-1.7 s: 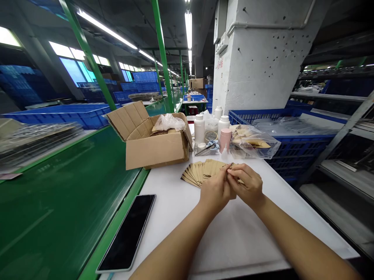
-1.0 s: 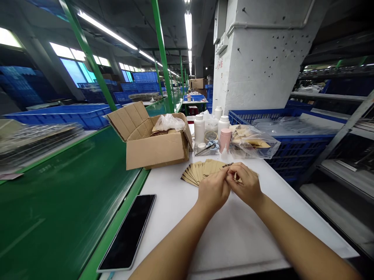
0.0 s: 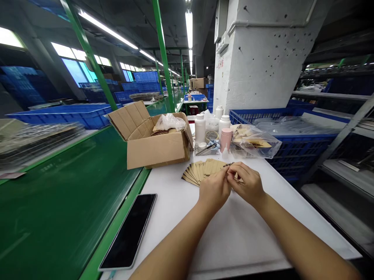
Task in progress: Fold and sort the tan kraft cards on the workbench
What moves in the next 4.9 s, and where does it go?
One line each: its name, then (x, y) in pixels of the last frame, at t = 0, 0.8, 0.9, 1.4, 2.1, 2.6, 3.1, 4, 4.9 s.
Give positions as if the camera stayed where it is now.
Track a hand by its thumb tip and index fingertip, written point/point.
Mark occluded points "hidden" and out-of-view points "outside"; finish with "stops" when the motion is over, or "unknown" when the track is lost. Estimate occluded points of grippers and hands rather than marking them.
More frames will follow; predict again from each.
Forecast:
tan kraft card: (230, 179) (228, 187) (228, 183) (229, 183) (230, 180) (231, 184) (229, 188) (228, 183) (245, 179)
left hand: (227, 178)/(230, 167) (225, 172)/(229, 165) (222, 171)/(227, 163) (224, 175)/(227, 161) (226, 174)/(226, 160) (223, 173)/(222, 158) (225, 173)/(219, 163) (219, 177)/(215, 162) (220, 175)/(222, 168)

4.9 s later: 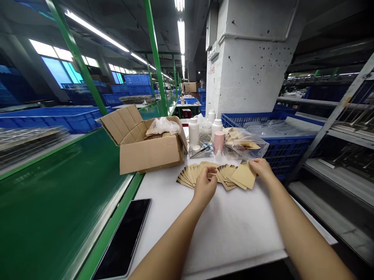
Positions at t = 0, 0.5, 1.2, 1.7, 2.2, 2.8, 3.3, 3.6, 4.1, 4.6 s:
tan kraft card: (236, 180) (242, 179) (242, 179) (241, 179) (246, 180) (260, 180) stops
left hand: (214, 177)/(216, 170) (220, 185)/(224, 178) (228, 197)/(234, 184) (229, 199)/(236, 186) (228, 200)/(236, 187) (229, 199)/(236, 187) (230, 201)/(237, 182) (230, 202)/(237, 185) (233, 201)/(238, 185) (235, 202)/(238, 186)

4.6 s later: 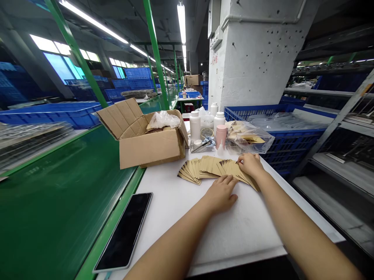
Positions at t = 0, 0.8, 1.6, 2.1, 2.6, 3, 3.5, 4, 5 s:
right hand: (241, 162)/(239, 165) (234, 162)/(231, 163) (232, 163)/(230, 165) (232, 164)/(229, 166) (232, 161)/(229, 159) (229, 161)/(227, 162) (239, 160)/(235, 157) (238, 159)/(236, 161) (231, 164)/(228, 167)

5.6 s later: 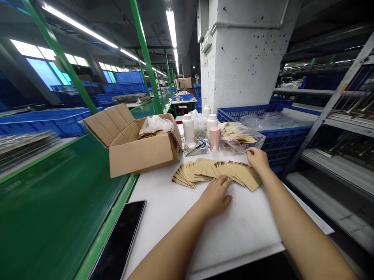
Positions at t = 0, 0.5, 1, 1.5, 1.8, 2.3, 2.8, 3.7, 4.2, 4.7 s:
right hand: (249, 154)/(245, 153) (238, 161)/(237, 162) (237, 162)/(235, 165) (246, 161)/(243, 161) (244, 162)/(242, 163) (249, 167)/(247, 167) (259, 172)/(257, 170) (231, 163)/(230, 165) (226, 184)/(227, 174) (226, 179)/(228, 174)

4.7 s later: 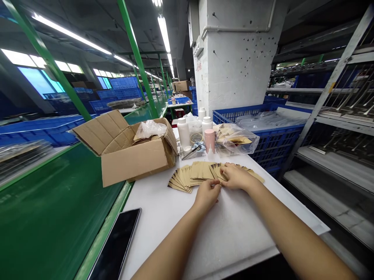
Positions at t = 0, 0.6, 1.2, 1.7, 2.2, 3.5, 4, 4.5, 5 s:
tan kraft card: hidden hidden hidden hidden hidden (209, 176) (204, 170) (205, 179) (205, 180)
fanned stack of kraft cards: (230, 175) (229, 174) (220, 177) (222, 177) (222, 177) (224, 176) (230, 175) stops
left hand: (218, 186)/(221, 183) (219, 189)/(223, 188) (217, 191)/(222, 192) (218, 191)/(222, 191) (218, 191)/(222, 192) (216, 187)/(219, 184) (195, 173)/(197, 169) (203, 174)/(206, 168) (204, 175)/(208, 171)
right hand: (221, 182)/(223, 177) (212, 169)/(207, 166) (208, 171)/(206, 173) (209, 172)/(208, 173) (210, 171)/(207, 172) (214, 174)/(212, 164) (210, 164)/(208, 160) (209, 167)/(207, 167) (208, 170)/(203, 161)

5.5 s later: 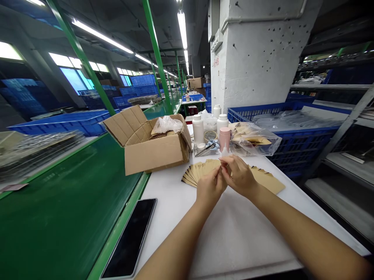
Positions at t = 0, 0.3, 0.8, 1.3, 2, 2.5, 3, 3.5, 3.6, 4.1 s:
tan kraft card: (222, 178) (223, 184) (221, 176) (223, 177) (217, 175) (221, 177) (220, 175) (221, 172) stops
left hand: (221, 174)/(226, 173) (220, 171)/(225, 170) (216, 171)/(219, 162) (219, 172)/(220, 161) (213, 179)/(205, 160) (220, 183)/(215, 167) (218, 184)/(221, 173) (216, 182)/(216, 168) stops
right hand: (226, 168)/(220, 161) (224, 169)/(219, 164) (224, 166)/(225, 162) (219, 164)/(227, 171) (235, 183)/(237, 179) (236, 182)/(237, 180) (235, 181)/(236, 178) (240, 180)/(238, 180) (240, 179)/(239, 180) (234, 182)/(232, 171)

